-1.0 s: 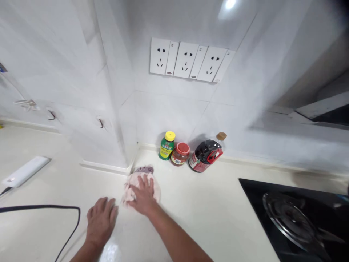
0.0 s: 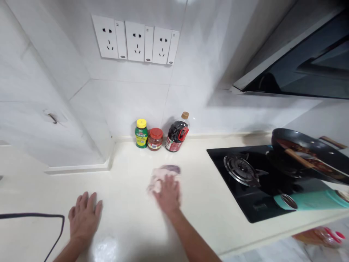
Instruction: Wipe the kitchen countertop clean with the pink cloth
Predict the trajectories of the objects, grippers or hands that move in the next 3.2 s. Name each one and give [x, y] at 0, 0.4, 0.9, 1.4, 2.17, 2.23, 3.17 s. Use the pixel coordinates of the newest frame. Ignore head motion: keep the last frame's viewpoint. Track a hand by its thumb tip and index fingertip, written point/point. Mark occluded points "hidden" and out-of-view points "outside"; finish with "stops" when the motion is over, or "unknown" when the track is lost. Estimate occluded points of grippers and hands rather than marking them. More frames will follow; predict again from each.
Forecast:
pink cloth with purple patch: [165, 183] [143, 204] [236, 226] [135, 208] [229, 229] [237, 231] hidden
right hand: [154, 193]/[160, 182] [127, 240]/[126, 218] [225, 220]/[235, 216] [120, 238]/[124, 215] unknown

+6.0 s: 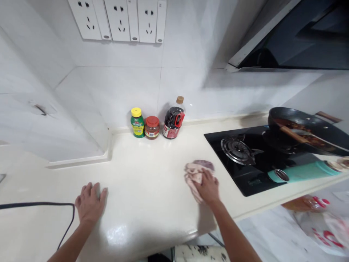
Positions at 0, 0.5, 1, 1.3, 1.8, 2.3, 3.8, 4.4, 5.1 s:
pink cloth with purple patch: [199, 178] [200, 202] [177, 209] [123, 224] [120, 233] [120, 236] [127, 191] [26, 215] [104, 254]
left hand: [103, 190]/[98, 185] [105, 190]/[98, 184] [105, 204]/[103, 193] [101, 253]/[103, 231] [108, 257]/[113, 231] [118, 251]/[119, 226] [135, 190]/[133, 174] [44, 199]/[29, 197] outside/[114, 234]
right hand: [195, 182]/[199, 173] [191, 202]/[200, 192] [165, 209]/[176, 197] [116, 231]/[126, 209] [172, 215]/[176, 204] [171, 216]/[176, 205] [168, 217]/[173, 205] stops

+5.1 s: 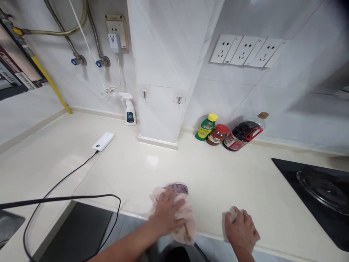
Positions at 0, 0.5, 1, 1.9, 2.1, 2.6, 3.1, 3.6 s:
pink cloth with purple patch: [174, 210] [117, 177] [179, 218] [116, 202] [151, 210] [195, 218] [186, 214] [240, 223]
left hand: [183, 221]/[183, 200] [127, 175]/[118, 167] [190, 240]/[187, 214] [111, 217]/[120, 196] [151, 227]/[162, 206] [198, 235]/[208, 217] [164, 192]/[166, 187] [164, 188]/[162, 181]
right hand: [231, 214]/[235, 208] [231, 214]/[235, 208] [232, 216]/[235, 209] [231, 214]/[235, 208] [231, 214]/[235, 208] [232, 211]/[236, 205] [171, 231]/[179, 209] [243, 238]/[235, 223]

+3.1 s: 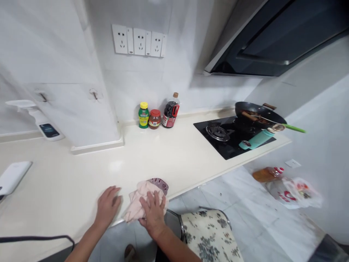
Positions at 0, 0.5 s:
pink cloth with purple patch: [146, 199] [184, 180]
right hand: [137, 224]/[139, 200] [188, 189]/[181, 182]

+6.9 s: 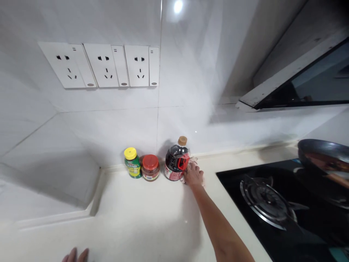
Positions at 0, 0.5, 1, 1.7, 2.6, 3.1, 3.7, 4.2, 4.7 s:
pink cloth with purple patch: [192, 170] [175, 201] [156, 196] [212, 198] [117, 191] [110, 249] [211, 197] [118, 231] [118, 242]
right hand: [186, 171]/[187, 165] [171, 205]/[169, 194] [146, 201]/[150, 189] [207, 202]/[212, 193] [110, 198]/[113, 182] outside/[97, 252] [204, 199]/[210, 190] [112, 244]/[112, 229] [129, 223]/[128, 219]

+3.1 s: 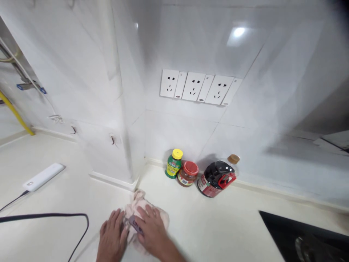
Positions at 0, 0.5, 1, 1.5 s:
pink cloth with purple patch: [145, 220] [249, 230] [151, 210] [152, 218]
right hand: [138, 233]/[135, 216] [240, 227]/[248, 221] [145, 218]/[146, 206] [164, 207]/[161, 204]

